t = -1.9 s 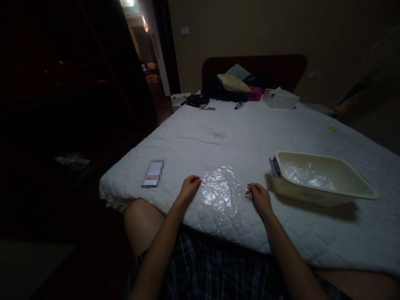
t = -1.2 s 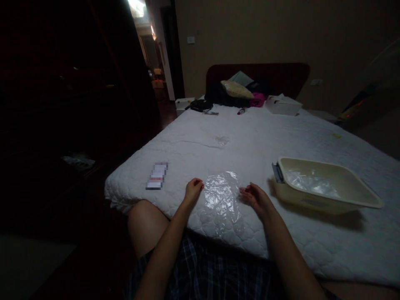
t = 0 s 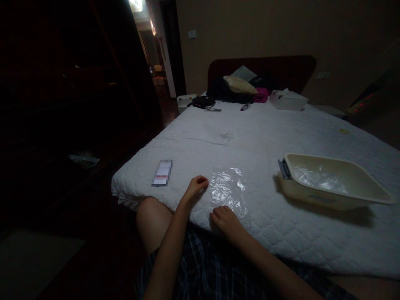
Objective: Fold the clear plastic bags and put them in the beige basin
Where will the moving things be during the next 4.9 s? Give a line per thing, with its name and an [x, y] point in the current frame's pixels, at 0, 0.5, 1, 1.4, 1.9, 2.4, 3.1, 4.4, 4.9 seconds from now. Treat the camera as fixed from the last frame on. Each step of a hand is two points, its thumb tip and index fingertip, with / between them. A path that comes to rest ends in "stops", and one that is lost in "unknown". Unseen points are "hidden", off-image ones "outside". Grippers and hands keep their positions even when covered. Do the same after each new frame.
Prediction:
clear plastic bag: [228, 193] [228, 193] [227, 194] [227, 193] [229, 192] [230, 191] [229, 188] [231, 188] [228, 183]
left hand: [210, 183]/[209, 182] [213, 198]/[215, 197] [216, 196]/[216, 196] [215, 195]/[217, 194] [215, 194]/[219, 192] [219, 197]/[221, 196] [219, 197]/[222, 193] [226, 202]/[227, 202] [226, 203]/[228, 203]
right hand: [214, 219]/[212, 219] [220, 203]/[215, 201] [225, 188]/[224, 185] [227, 190]/[224, 188] [228, 195]/[223, 192] [223, 224]/[221, 224] [229, 186]/[227, 179] [244, 214]/[240, 211] [234, 186]/[232, 184]

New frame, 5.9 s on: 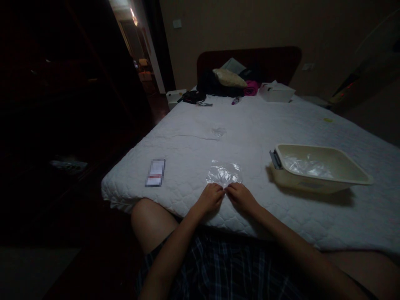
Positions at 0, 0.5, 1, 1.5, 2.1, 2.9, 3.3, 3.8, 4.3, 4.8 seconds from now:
clear plastic bag: [224, 175] [224, 180] [222, 182] [222, 181] [222, 184] [222, 184] [222, 185] [222, 185] [221, 188] [222, 188]
left hand: [223, 197]/[227, 195] [212, 186]/[217, 183] [208, 171]/[208, 173] [211, 172]/[210, 170] [209, 172]/[210, 171] [209, 172]/[208, 169] [205, 177]/[204, 181] [211, 180]/[209, 178] [208, 179]/[208, 176] [205, 179]/[206, 179]
right hand: [230, 193]/[226, 192] [237, 189]/[233, 186] [239, 171]/[238, 173] [238, 170]/[237, 169] [240, 171]/[239, 173] [240, 173]/[241, 170] [240, 180]/[242, 184] [238, 182]/[239, 181] [239, 183]/[241, 182] [243, 188]/[239, 186]

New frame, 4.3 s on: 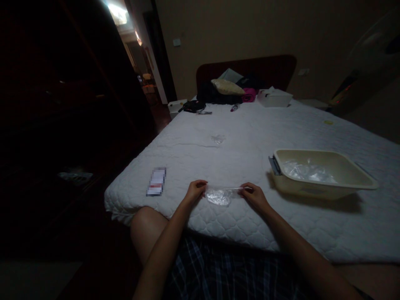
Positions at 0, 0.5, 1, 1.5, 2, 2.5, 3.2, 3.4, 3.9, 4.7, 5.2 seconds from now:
clear plastic bag: [221, 196] [222, 196] [220, 196] [221, 197] [223, 195] [219, 196] [220, 194] [220, 193] [223, 194] [233, 197] [234, 199]
left hand: [208, 186]/[208, 184] [204, 187]/[206, 187] [207, 194]/[206, 185] [204, 196]/[209, 192] [206, 196]/[207, 190] [216, 202]/[218, 190] [216, 205]/[217, 191] [212, 201]/[213, 188] [202, 199]/[211, 188] [221, 212]/[221, 211] [226, 200]/[230, 196]
right hand: [239, 190]/[241, 189] [243, 195]/[239, 193] [241, 198]/[237, 198] [240, 200]/[234, 198] [246, 193]/[239, 189] [220, 203]/[221, 189] [227, 199]/[228, 187] [227, 199]/[228, 187] [239, 196]/[240, 187] [241, 198]/[241, 190] [247, 196]/[245, 191]

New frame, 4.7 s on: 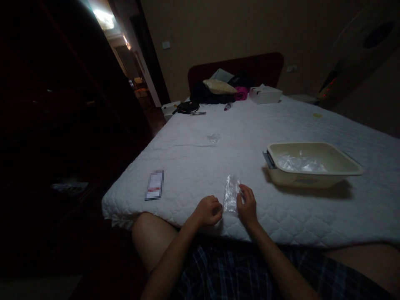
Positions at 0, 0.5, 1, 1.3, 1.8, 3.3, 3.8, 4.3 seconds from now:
clear plastic bag: [231, 194] [232, 196] [226, 197] [226, 196] [225, 196] [224, 187] stops
left hand: [221, 210]/[221, 209] [225, 198]/[229, 193] [219, 200]/[222, 196] [219, 199]/[223, 195] [220, 198]/[222, 196] [220, 189]/[219, 195] stops
right hand: [239, 194]/[238, 186] [244, 191]/[243, 187] [241, 193]/[237, 187] [235, 197]/[229, 191] [234, 198]/[229, 195] [231, 189]/[231, 186] [229, 190]/[227, 188] [229, 191]/[227, 188]

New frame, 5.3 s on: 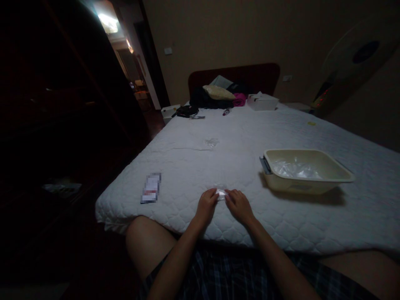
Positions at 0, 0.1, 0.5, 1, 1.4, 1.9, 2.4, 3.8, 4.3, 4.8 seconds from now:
clear plastic bag: [221, 193] [222, 192] [223, 201] [224, 202] [226, 202] [279, 164] [281, 169] [286, 169] stops
left hand: [217, 200]/[220, 195] [216, 200]/[220, 196] [217, 197]/[216, 200] [221, 199]/[219, 201] [222, 198]/[222, 198] [221, 196]/[221, 199] [222, 196]/[222, 200] [212, 190]/[213, 193] [202, 188]/[204, 190] [201, 187]/[204, 190]
right hand: [227, 196]/[225, 191] [231, 194]/[227, 190] [236, 193]/[231, 192] [227, 197]/[227, 195] [229, 195]/[229, 197] [284, 159]/[285, 157] [282, 164]/[284, 164] [246, 154]/[244, 153] [215, 160]/[215, 155] [208, 154]/[210, 148]

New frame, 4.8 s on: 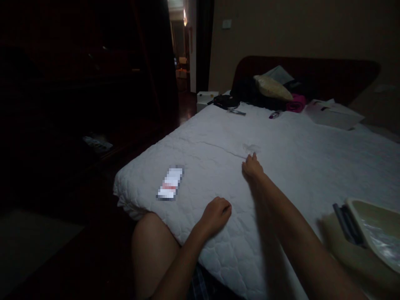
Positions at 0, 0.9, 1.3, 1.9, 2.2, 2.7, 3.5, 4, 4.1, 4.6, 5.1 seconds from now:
clear plastic bag: [251, 148] [241, 204] [246, 215] [241, 214] [242, 219] [242, 235] [239, 241] [243, 227] [248, 225] [250, 236] [250, 252]
left hand: [230, 208]/[232, 211] [247, 225]/[233, 200] [247, 226]/[243, 217] [240, 221]/[236, 211] [238, 223]/[235, 213] [242, 232]/[242, 222] [248, 233]/[244, 226] [236, 223]/[232, 214] [237, 223]/[233, 214] [241, 226]/[242, 222] [240, 230]/[245, 255]
right hand: [243, 162]/[247, 156] [260, 205]/[255, 211] [273, 221]/[261, 219] [288, 232]/[262, 221] [276, 224]/[261, 224] [276, 233]/[257, 223] [263, 248]/[256, 236] [270, 231]/[267, 229] [272, 231]/[268, 228] unknown

